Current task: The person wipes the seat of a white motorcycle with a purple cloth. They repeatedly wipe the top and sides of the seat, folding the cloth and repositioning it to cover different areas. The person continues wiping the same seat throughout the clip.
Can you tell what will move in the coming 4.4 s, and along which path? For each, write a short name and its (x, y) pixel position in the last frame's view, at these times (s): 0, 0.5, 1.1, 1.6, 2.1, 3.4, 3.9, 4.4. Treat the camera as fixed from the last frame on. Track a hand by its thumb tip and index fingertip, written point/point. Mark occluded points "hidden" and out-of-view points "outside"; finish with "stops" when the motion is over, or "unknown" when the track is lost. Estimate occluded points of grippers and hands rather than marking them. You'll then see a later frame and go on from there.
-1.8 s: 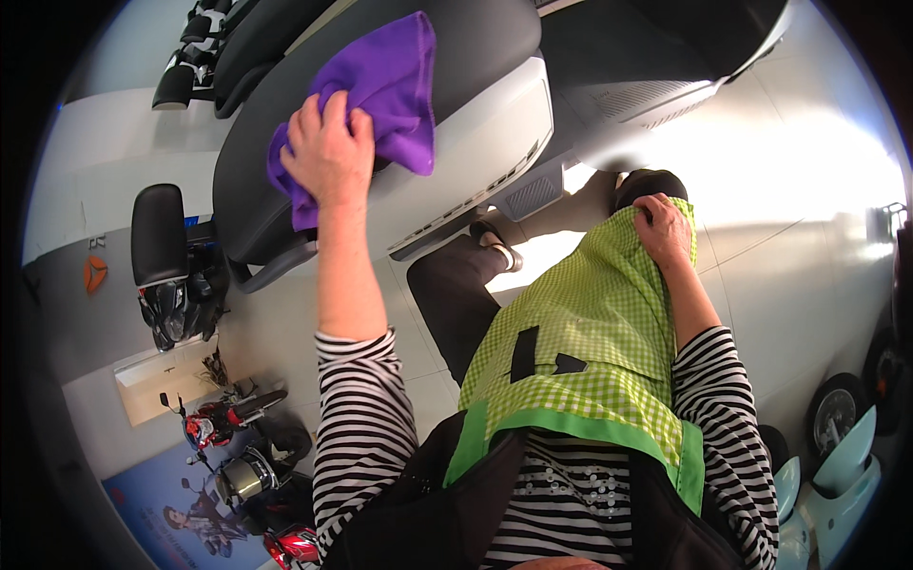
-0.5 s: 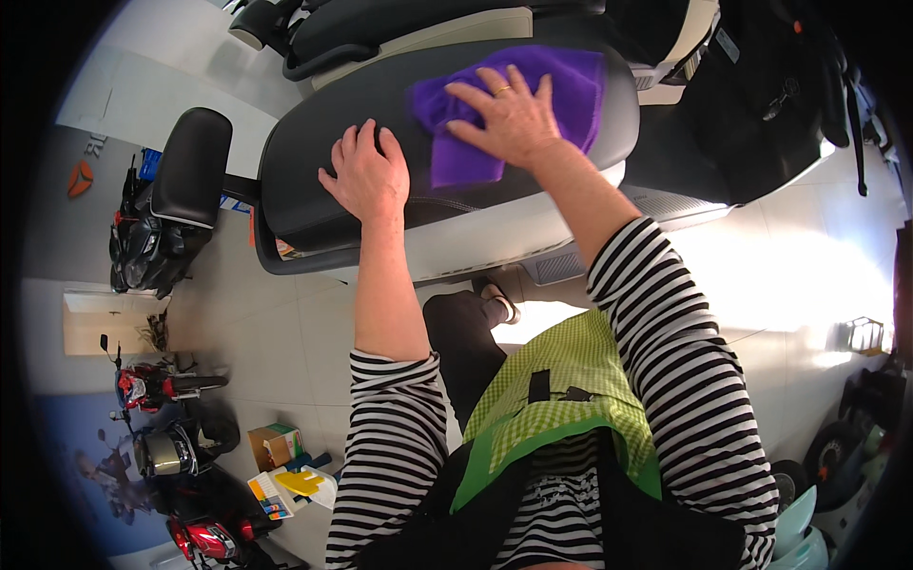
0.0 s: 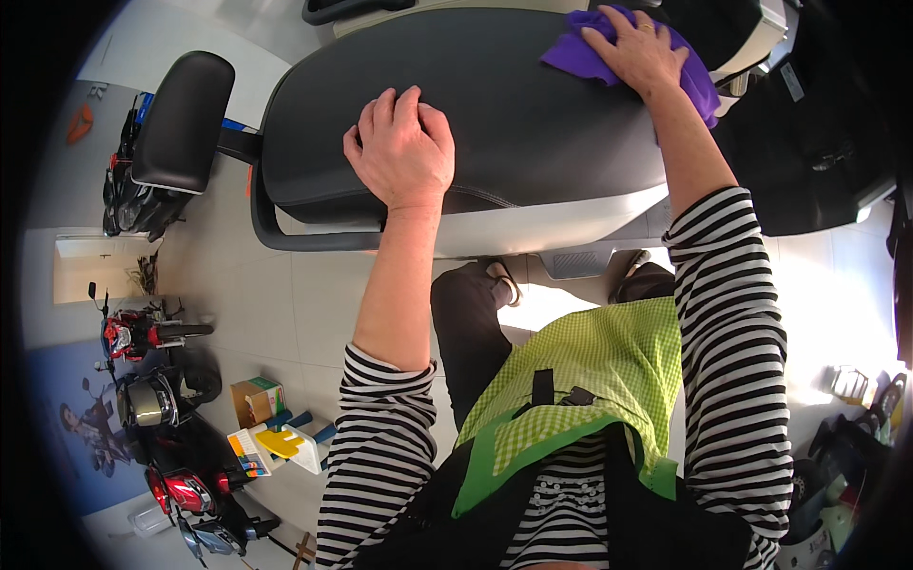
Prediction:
purple cloth: (616, 60) (477, 47) (633, 82) (556, 130) (581, 58) (440, 129) (368, 161) (342, 174)
left hand: (417, 106)/(413, 95) (412, 112)/(414, 102) (409, 107)/(412, 105) (404, 111)/(409, 102) (419, 115)/(420, 107) (273, 139)/(270, 135) (264, 165)/(275, 171) (250, 169)/(265, 174)
right hand: (582, 36)/(604, 11) (430, 63)/(428, 23) (606, 88)/(612, 49) (502, 219)/(484, 185) (554, 60)/(558, 19) (493, 138)/(440, 118) (392, 185)/(342, 172) (352, 188)/(305, 187)

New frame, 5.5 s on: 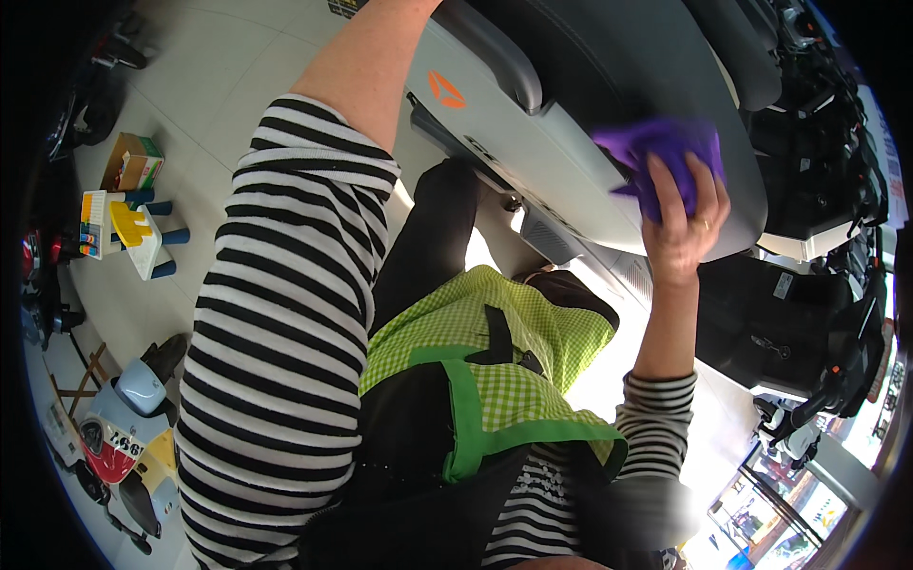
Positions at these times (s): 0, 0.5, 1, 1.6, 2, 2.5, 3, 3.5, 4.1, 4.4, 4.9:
purple cloth: (663, 157) (624, 103) (664, 248) (541, 140) (574, 174) (638, 261) (637, 272) (656, 206) (693, 155) (691, 154) outside
left hand: outside outside outside outside outside outside outside outside (721, 199)/(727, 156) (668, 138)/(687, 113) outside
right hand: (658, 188)/(642, 158) (598, 164)/(576, 135) (642, 269)/(652, 234) (539, 170)/(560, 128) (568, 192)/(597, 154) (638, 266)/(666, 246) (658, 261)/(681, 259) (664, 222)/(706, 192) (682, 186)/(699, 151) (730, 164)/(742, 150) (725, 169)/(733, 158)

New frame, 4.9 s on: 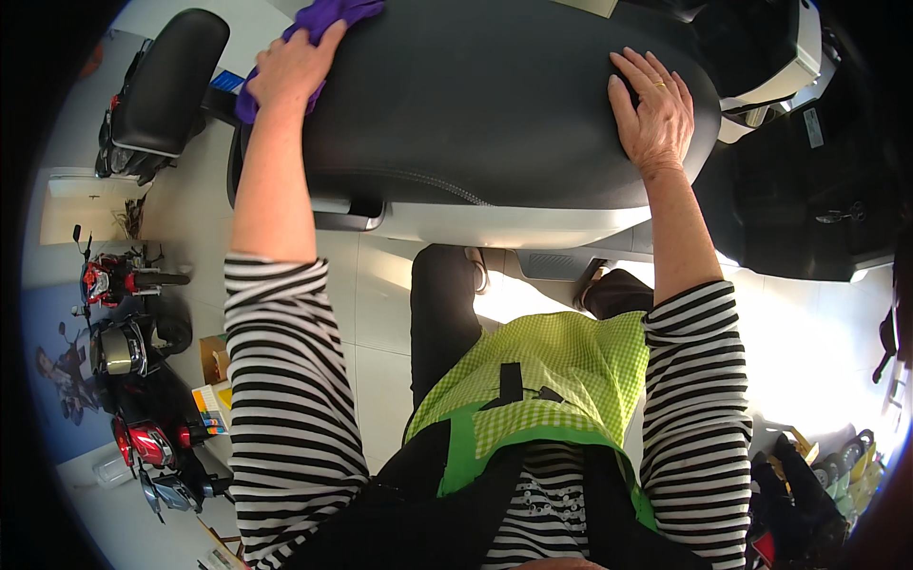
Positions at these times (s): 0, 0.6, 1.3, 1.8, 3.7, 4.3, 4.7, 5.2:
purple cloth: (311, 40) (589, 18) (263, 74) (275, 100) (312, 34) (300, 97) (455, 111) (471, 115)
left hand: (327, 29)/(303, 29) (590, 20)/(578, 1) (252, 76)/(244, 79) (275, 132)/(259, 128) (312, 43)/(304, 34) (318, 130)/(302, 117) (472, 161)/(468, 133) (412, 131)/(372, 97)
right hand: (615, 78)/(617, 56) (626, 84)/(622, 64) (633, 81)/(627, 61) (635, 78)/(631, 58) (640, 83)/(634, 66) stops

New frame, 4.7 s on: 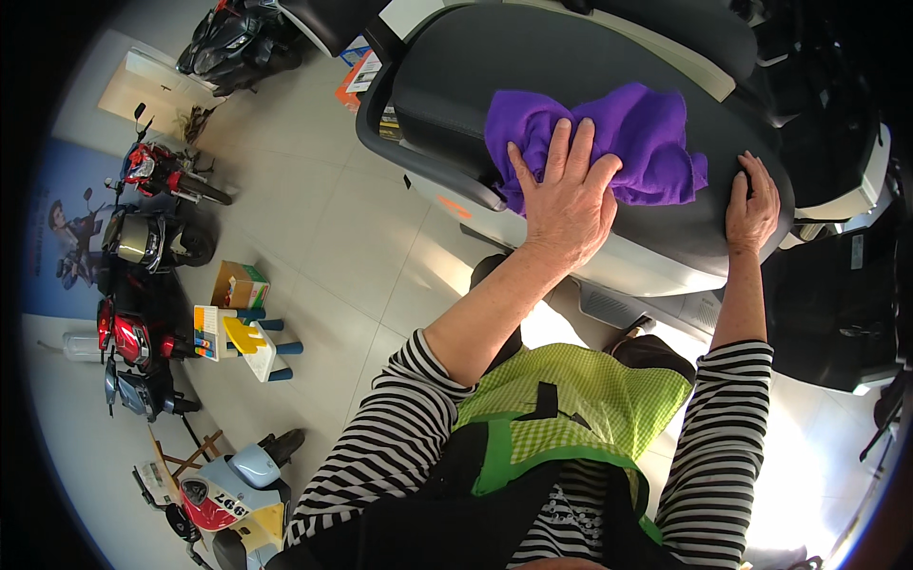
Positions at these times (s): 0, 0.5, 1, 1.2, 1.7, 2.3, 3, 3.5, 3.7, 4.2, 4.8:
purple cloth: (606, 142) (616, 151) (616, 147) (607, 144) (570, 201) (692, 261) (676, 299) (730, 373) (719, 368) (699, 316) (651, 398)
left hand: (604, 189)/(612, 164) (565, 143)/(539, 99) (561, 136)/(545, 118) (558, 127)/(532, 117) (496, 137)/(498, 136) (617, 245)/(616, 231) (499, 247)/(511, 239) (612, 328)/(634, 253) (658, 308)/(678, 265) (524, 243)/(540, 237) (487, 320)/(502, 320)
right hand: (743, 173)/(742, 157) (741, 175)/(740, 159) (735, 173)/(740, 155) (713, 179)/(738, 140) (646, 195)/(644, 160) (713, 191)/(714, 200) (787, 245)/(768, 251) (730, 288)/(726, 288) (714, 297)/(721, 291) (798, 317)/(800, 296) (732, 399)/(714, 386)

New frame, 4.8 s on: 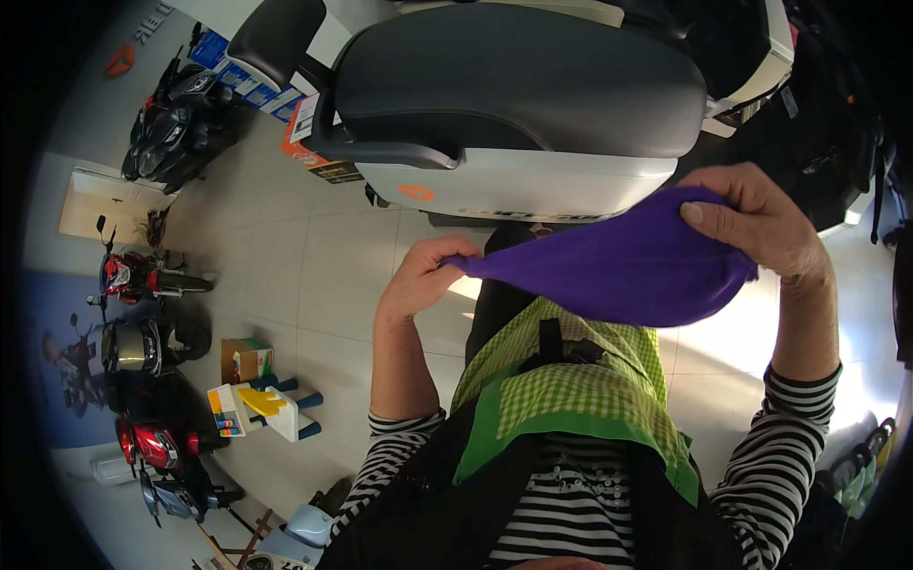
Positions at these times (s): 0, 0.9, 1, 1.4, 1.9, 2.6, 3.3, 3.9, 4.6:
purple cloth: (628, 264) (678, 226) (674, 222) (647, 215) (629, 233) outside (544, 89) (538, 94) (532, 93)
left hand: (466, 268)/(478, 263) (568, 273)/(570, 199) (592, 257)/(593, 182) (558, 274)/(588, 234) (511, 309)/(531, 265) outside (449, 51)/(454, 33) (373, 56)/(366, 56) (372, 68)/(366, 65)
right hand: (685, 211)/(671, 219) (696, 153)/(660, 160) (676, 153)/(644, 163) (692, 107)/(663, 107) (713, 158)/(691, 158) unknown

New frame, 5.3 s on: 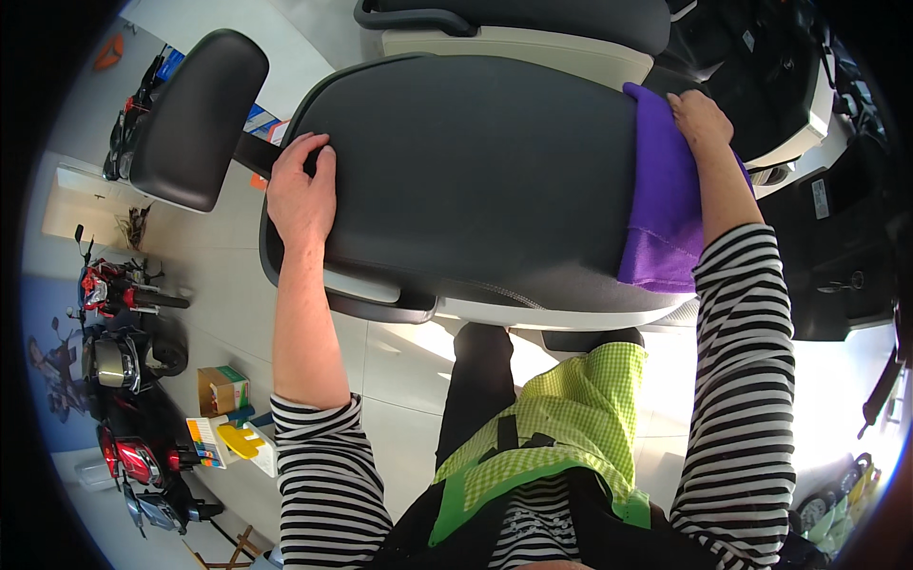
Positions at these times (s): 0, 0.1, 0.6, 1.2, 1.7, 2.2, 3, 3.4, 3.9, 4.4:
purple cloth: (671, 192) (673, 192) (687, 192) (509, 108) (474, 128) (706, 205) (497, 232) (568, 219) (675, 212) (654, 254)
left hand: (325, 149)/(323, 137) (326, 148)/(325, 137) (330, 144)/(330, 135) (326, 136)/(323, 128) (302, 148)/(297, 131) (304, 146)/(305, 136) (307, 140)/(306, 131) (297, 147)/(295, 138) (292, 149)/(292, 140) (300, 143)/(298, 136)
right hand: (672, 97)/(683, 104) (676, 97)/(687, 109) (634, 114)/(645, 91) (387, 61)/(383, 52) (387, 69)/(385, 54) (694, 115)/(694, 110) (382, 255)/(371, 218) (515, 173)/(521, 125) (711, 134)/(707, 129) (733, 202)/(746, 191)

